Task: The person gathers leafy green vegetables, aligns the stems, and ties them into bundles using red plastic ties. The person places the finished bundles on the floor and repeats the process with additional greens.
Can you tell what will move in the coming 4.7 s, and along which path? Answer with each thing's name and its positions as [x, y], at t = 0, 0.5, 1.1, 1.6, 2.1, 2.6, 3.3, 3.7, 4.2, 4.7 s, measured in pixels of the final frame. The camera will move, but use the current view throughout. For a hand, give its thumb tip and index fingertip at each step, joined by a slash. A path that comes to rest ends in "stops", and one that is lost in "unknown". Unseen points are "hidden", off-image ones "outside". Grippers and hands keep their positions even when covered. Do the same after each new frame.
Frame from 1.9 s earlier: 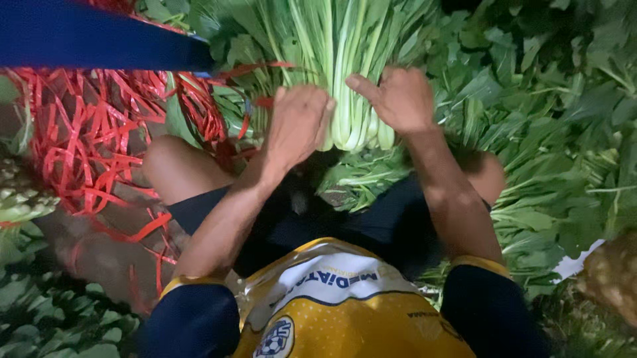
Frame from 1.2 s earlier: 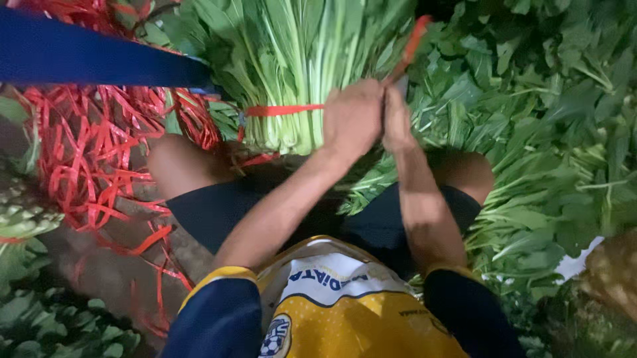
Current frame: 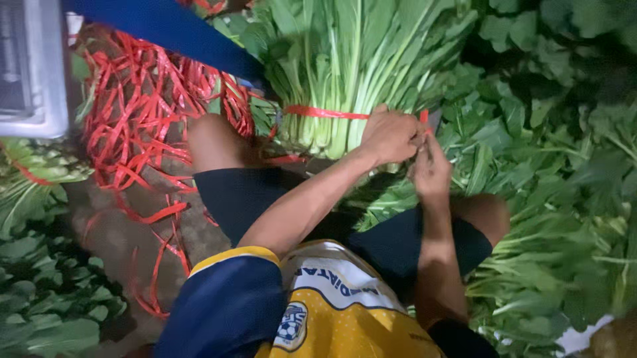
bundle of leafy greens: [353, 65] [362, 87] [363, 88] [365, 98] [355, 82] [357, 82] [369, 81] [328, 89] [345, 96] [342, 99]
red plastic tie: [348, 115] [331, 125] [320, 124] [355, 132] [376, 132] [380, 133] [354, 125] [340, 148] [366, 151] [353, 150]
left hand: [418, 141]/[416, 141] [406, 154]/[412, 132] [392, 141]/[392, 136] [395, 135]/[404, 128] [396, 141]/[404, 101] [380, 152]/[385, 119] [326, 106]/[326, 82] [293, 133]/[303, 120] [292, 135]/[303, 132] [292, 136]/[303, 129]
right hand: [422, 150]/[425, 135] [442, 152]/[440, 165] [491, 146]/[471, 142] [428, 173]/[422, 166] [408, 127]/[402, 140] [377, 126]/[378, 132] [422, 106]/[420, 113] [381, 109]/[407, 77] [409, 184]/[407, 181] [386, 114]/[404, 92]

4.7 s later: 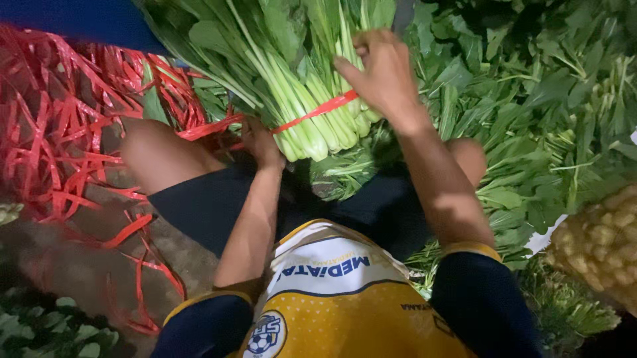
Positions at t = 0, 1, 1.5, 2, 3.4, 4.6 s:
bundle of leafy greens: [294, 55] [307, 63] [306, 69] [301, 69] [301, 70] outside
red plastic tie: [317, 111] [332, 115] [332, 115] [331, 115] [332, 113] [293, 12]
left hand: [246, 108]/[256, 98] [241, 106]/[259, 107] [238, 108]/[254, 102] [241, 108]/[259, 106] [239, 102]/[253, 99] [332, 102]/[290, 34]
right hand: [346, 64]/[361, 35] [357, 114]/[357, 74] [344, 189]/[349, 174] [353, 204]/[350, 192] [434, 86]/[433, 76] [338, 37]/[355, 80]

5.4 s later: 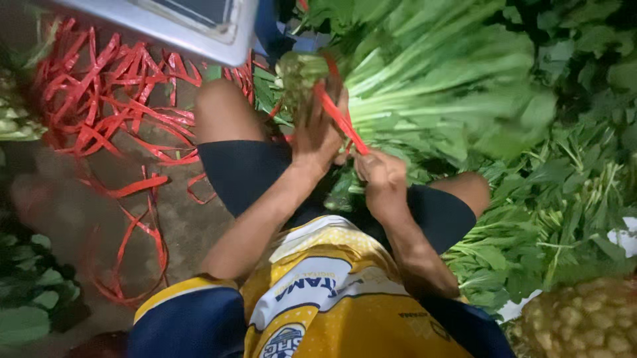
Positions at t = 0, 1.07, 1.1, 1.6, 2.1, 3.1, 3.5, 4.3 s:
bundle of leafy greens: [413, 89] hidden hidden hidden [397, 119] [421, 144] stops
red plastic tie: [340, 117] hidden hidden hidden hidden [359, 161] [356, 158] [362, 153]

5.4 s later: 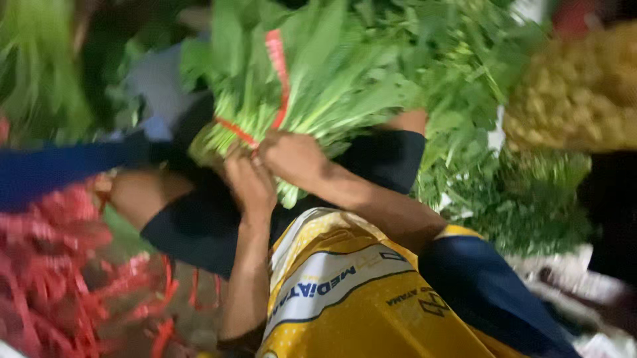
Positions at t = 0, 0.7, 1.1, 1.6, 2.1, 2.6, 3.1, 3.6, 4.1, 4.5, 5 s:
bundle of leafy greens: [294, 99] [294, 111] [292, 110] [293, 118] [296, 109] [290, 90] [297, 109] [317, 160] [381, 183] [398, 186] [422, 162]
red plastic tie: [251, 141] [258, 157] [247, 154] [252, 163] [252, 155] [262, 143] [274, 162] [310, 235] hidden hidden hidden
left hand: [257, 156]/[250, 149] [262, 174]/[256, 173] [264, 171]/[240, 161] [258, 181]/[241, 179] [272, 169]/[249, 154] [249, 136]/[240, 130] [259, 135]/[221, 119] [262, 209]/[258, 147] [311, 181]/[307, 125] [358, 180]/[355, 139] [364, 172]/[342, 133]
right hand: [269, 163]/[272, 158] [255, 172]/[257, 178] [251, 184]/[254, 181] [246, 178]/[247, 178] [251, 184]/[255, 178] [317, 170]/[320, 176] [290, 145]/[261, 157] [335, 187]/[322, 174] [432, 199]/[421, 178] [462, 172]/[450, 151] [474, 132]/[444, 112]

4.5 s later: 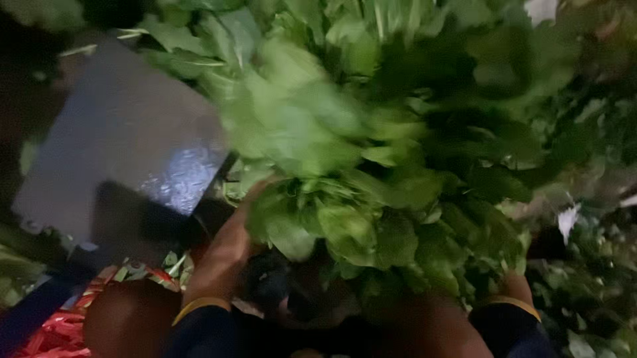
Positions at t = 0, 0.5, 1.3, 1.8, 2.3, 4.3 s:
bundle of leafy greens: [378, 169] [390, 158] [308, 286] [213, 332] outside outside
red plastic tie: hidden hidden [310, 257] outside outside outside
left hand: [329, 177]/[309, 119] [323, 173]/[283, 126] outside outside unknown
right hand: [470, 111]/[441, 78] [457, 40]/[396, 25] outside outside outside outside

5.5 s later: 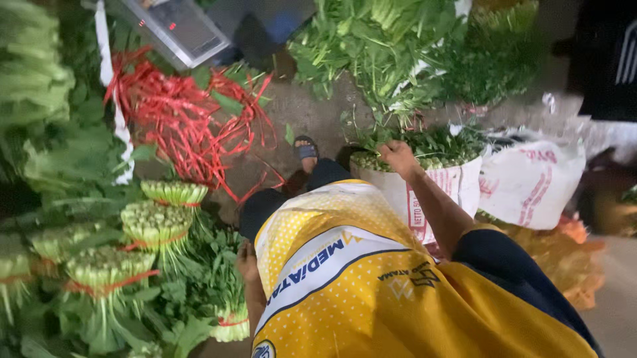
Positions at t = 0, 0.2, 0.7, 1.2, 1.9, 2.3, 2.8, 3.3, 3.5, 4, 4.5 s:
red plastic tie: hidden hidden hidden hidden hidden [251, 108] [226, 91] [250, 111] [232, 133] [260, 133] [247, 139]
left hand: [247, 230]/[247, 224] [253, 211]/[256, 209] [245, 197]/[241, 191] [226, 169]/[240, 163] [244, 93]/[238, 91] [251, 104]/[227, 99] [193, 189]/[186, 190] [261, 100]/[246, 90] [252, 109]/[240, 103] [264, 88]/[260, 86] [266, 105]/[266, 102]
right hand: [373, 140]/[372, 147] [398, 162]/[402, 161] [383, 167]/[378, 169] [374, 87]/[370, 85] [226, 86]/[217, 86] [250, 111]/[251, 107] outside [259, 84]/[260, 78] [269, 83]/[271, 82] [270, 92]/[255, 77] [279, 84]/[280, 89]

